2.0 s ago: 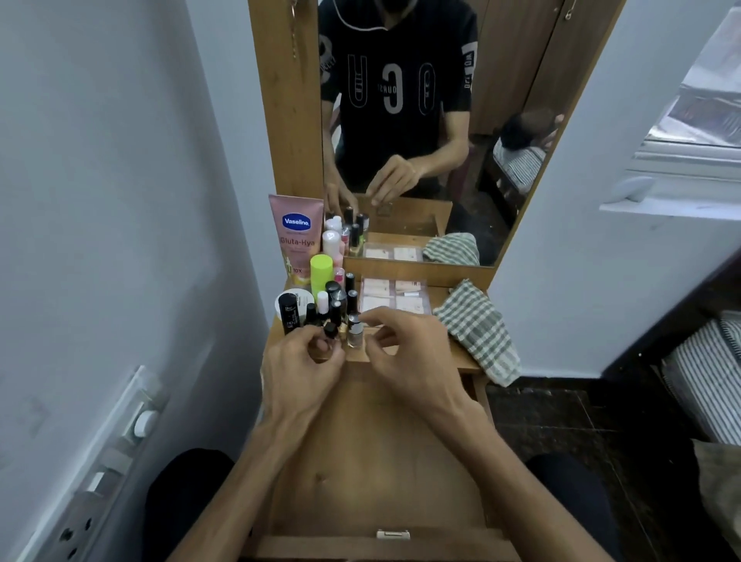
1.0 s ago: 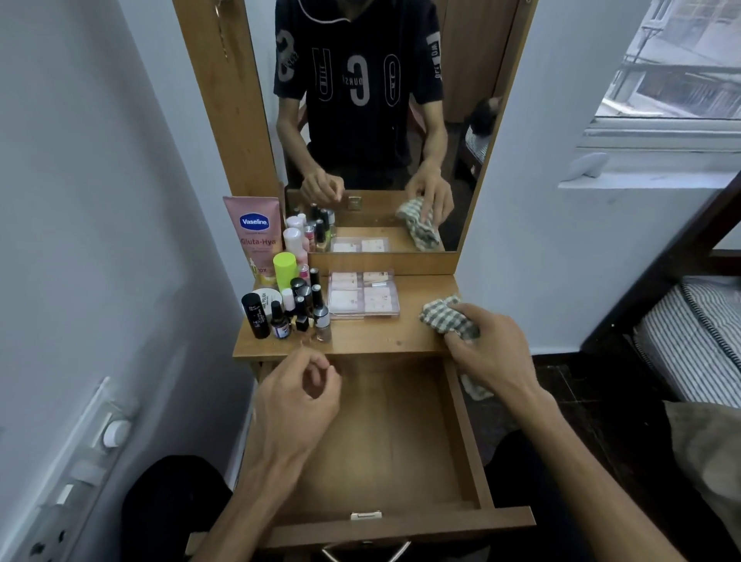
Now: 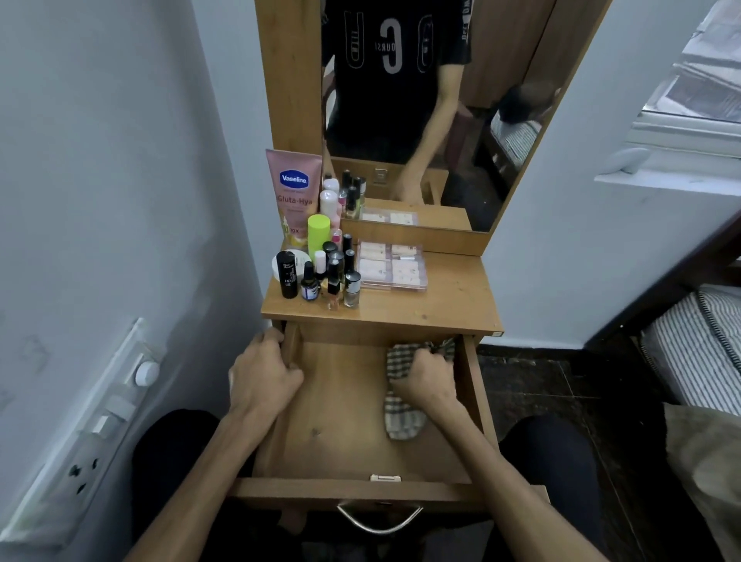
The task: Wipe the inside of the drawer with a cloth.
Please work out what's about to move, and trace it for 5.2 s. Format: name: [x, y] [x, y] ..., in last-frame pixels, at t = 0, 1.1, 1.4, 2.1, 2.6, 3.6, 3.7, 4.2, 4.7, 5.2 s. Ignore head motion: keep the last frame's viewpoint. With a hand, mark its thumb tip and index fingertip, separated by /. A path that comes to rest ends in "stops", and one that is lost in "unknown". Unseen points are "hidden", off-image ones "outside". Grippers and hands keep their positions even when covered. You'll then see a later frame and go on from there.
green checked cloth: [405, 388] [420, 459] [431, 397] [355, 359] [295, 422] [470, 489] [453, 468] [430, 459] [309, 351] [241, 508]
left hand: [291, 366]/[283, 343] [289, 377]/[278, 350] [289, 375]/[278, 348] [290, 373]/[280, 348] [272, 355]/[280, 356] [409, 446]/[421, 437] [405, 431]/[418, 427] [304, 382]/[318, 373] [251, 382]/[269, 373] [240, 394]/[257, 391]
right hand: [400, 380]/[413, 369] [424, 445]/[430, 431] [440, 407]/[444, 372] [333, 369]/[349, 348] [290, 378]/[285, 395] [471, 471]/[441, 466] [446, 441]/[429, 429] [429, 438]/[439, 423] [322, 356]/[319, 328] [240, 493]/[227, 472]

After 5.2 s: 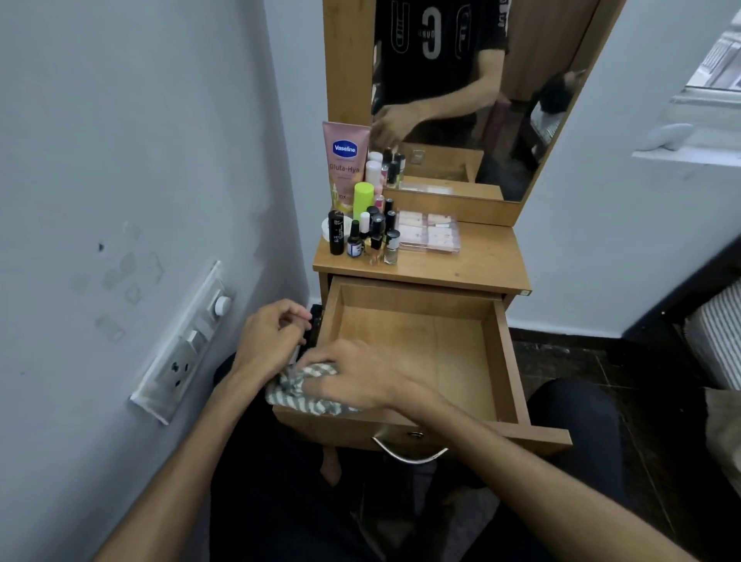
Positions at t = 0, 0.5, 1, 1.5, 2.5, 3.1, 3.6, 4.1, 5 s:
green checked cloth: [306, 390] [411, 432] [548, 366] [508, 361] [495, 455] [346, 446] [352, 452] [480, 444] [488, 221]
left hand: [298, 325]/[312, 322] [396, 379]/[409, 387] [521, 369]/[527, 370] [494, 356]/[484, 369] [442, 406]/[440, 419] unknown
right hand: [303, 386]/[290, 376] [419, 462]/[409, 422] [561, 373]/[547, 347] [508, 356]/[495, 347] [501, 515]/[479, 482] [345, 445]/[343, 428] [376, 491]/[365, 471] [512, 477]/[503, 455] [503, 221]/[505, 214]

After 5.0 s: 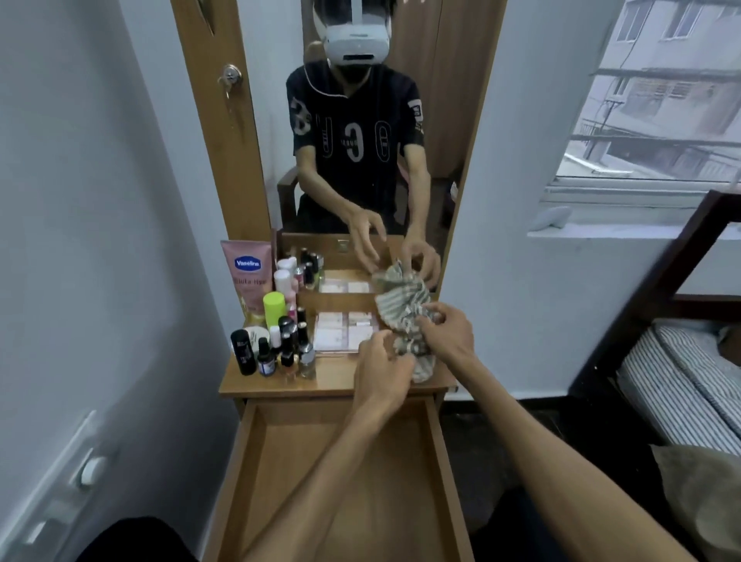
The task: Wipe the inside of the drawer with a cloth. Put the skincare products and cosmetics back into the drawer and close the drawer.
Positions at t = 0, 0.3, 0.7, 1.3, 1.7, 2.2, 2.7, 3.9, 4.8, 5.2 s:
green checked cloth: [405, 315] [398, 324] [399, 332] [410, 335] stops
silver nail polish bottle: [307, 362] [307, 362] [307, 362] [306, 351] [357, 380] [414, 418] [417, 415] hidden hidden hidden
peach nail polish with black cap: [288, 366] [288, 366] [288, 366] [288, 363] [331, 400] [399, 429] [403, 425] hidden hidden hidden
yellow nail polish with black cap: [287, 346] [287, 346] [287, 346] [287, 346] [287, 346] [287, 346] [287, 346] [287, 346] [304, 376] [337, 415]
green nail polish with black cap: [303, 336] [303, 336] [303, 336] [303, 336] [303, 336] [303, 336] [303, 336] [303, 336] [301, 342] [348, 381]
left hand: [412, 352]/[402, 331] [415, 362]/[409, 333] [351, 361]/[357, 353] [297, 360]/[286, 357] [342, 400]/[332, 397] [408, 429]/[403, 418] [421, 429]/[412, 427] [303, 369]/[298, 363] [312, 379]/[305, 375] [342, 420]/[334, 414]
right hand: [419, 316]/[421, 306] [410, 320]/[410, 319] [391, 307]/[401, 299] [299, 351]/[308, 337] [352, 377]/[355, 370] [413, 427]/[414, 423] [423, 424]/[414, 417] [310, 337]/[312, 321] [295, 332]/[304, 320] [349, 368]/[351, 362]

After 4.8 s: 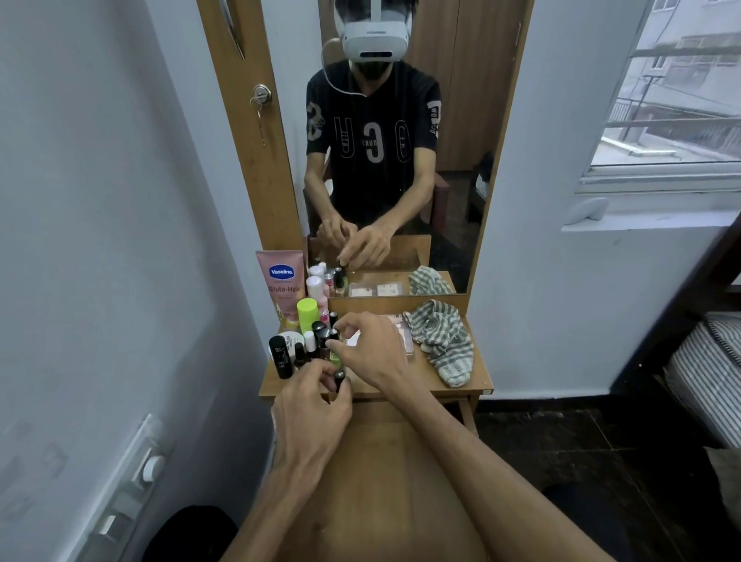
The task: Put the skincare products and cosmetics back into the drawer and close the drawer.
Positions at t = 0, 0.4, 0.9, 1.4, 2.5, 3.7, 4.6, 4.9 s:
yellow nail polish with black cap: [339, 380] [373, 419] [450, 475] [463, 467] [464, 464] hidden [464, 462] [464, 462]
green nail polish with black cap: [335, 346] [382, 385] [464, 453] [461, 434] [458, 440] stops
slim clear bottle with black cap: [333, 320] [333, 320] [333, 320] [333, 320] [333, 320] [334, 317] [385, 334] [383, 342]
left hand: [347, 383]/[341, 379] [378, 423]/[370, 418] [458, 469]/[446, 464] [472, 476]/[457, 466] [449, 479]/[458, 485] [331, 335]/[328, 332] [332, 340]/[327, 328] [328, 345]/[325, 338]
right hand: [328, 337]/[337, 325] [383, 372]/[384, 367] [464, 449]/[464, 441] [459, 435]/[456, 421] [467, 462]/[455, 452] [328, 319]/[329, 311] [386, 314]/[385, 308] [383, 320]/[382, 314]

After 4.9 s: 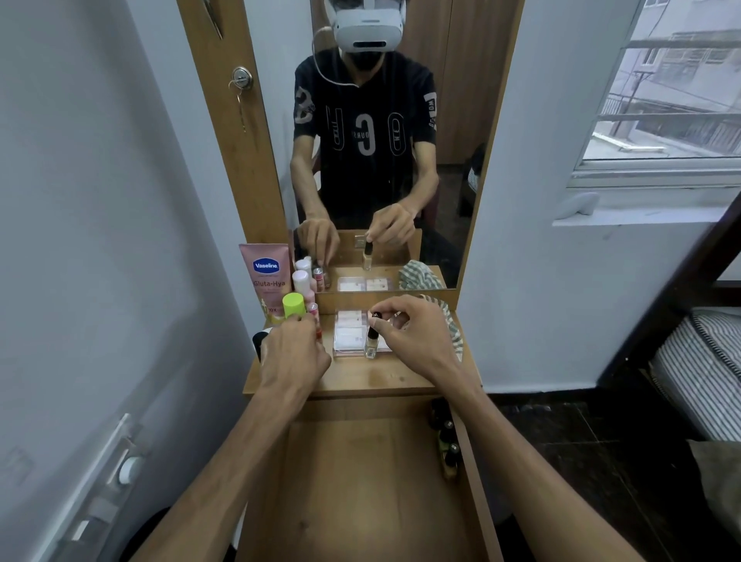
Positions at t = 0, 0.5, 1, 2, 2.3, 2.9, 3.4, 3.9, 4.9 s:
slim clear bottle with black cap: [372, 338] [376, 344] [399, 370] [458, 487] [463, 483] [461, 487] hidden hidden [461, 488]
black cosmetic tube: [259, 344] [259, 344] [259, 344] [259, 344] [259, 344] [259, 344] [266, 353] [264, 355] [456, 543]
small dark bottle with blue-white label: [287, 359] [287, 359] [287, 359] [287, 359] [287, 359] [287, 359] [287, 359] [288, 359] [470, 529]
left hand: [314, 342]/[311, 335] [320, 341]/[315, 333] [322, 338]/[320, 334] [451, 523]/[451, 504] [459, 527]/[460, 509] [448, 522]/[450, 521] [277, 366]/[269, 355] [267, 366]/[262, 343] [456, 558]/[462, 539]
right hand: [371, 317]/[370, 310] [377, 322]/[374, 315] [401, 349]/[398, 339] [459, 483]/[451, 472] [467, 491]/[452, 458] [459, 508]/[450, 475] [308, 366]/[303, 342] [286, 357]/[287, 347] [471, 531]/[466, 522]

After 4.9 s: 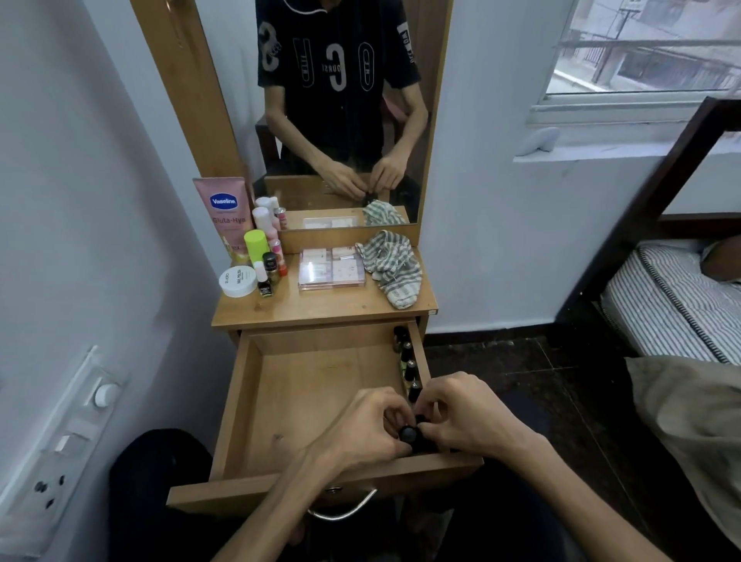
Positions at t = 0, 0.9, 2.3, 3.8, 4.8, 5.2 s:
nail polish with white cap: [263, 278] hidden [298, 327] hidden hidden hidden
small glass bottle with dark cap: [271, 267] [271, 267] [309, 288] hidden hidden hidden
lime green bottle: [257, 247] [257, 247] [257, 247] [257, 247] [259, 241] [283, 268]
pink and red lip balm tube: [279, 257] [279, 257] [279, 257] [279, 257] [279, 261] [333, 291]
left hand: [408, 446]/[413, 431] [280, 276]/[267, 267] [302, 329]/[298, 326] [355, 332]/[361, 324] [271, 232]/[253, 245] [301, 265]/[278, 262]
right hand: [420, 423]/[418, 418] [322, 299]/[316, 290] [304, 287]/[309, 281] [361, 306]/[358, 299] [279, 248]/[281, 243] [330, 276]/[330, 268]

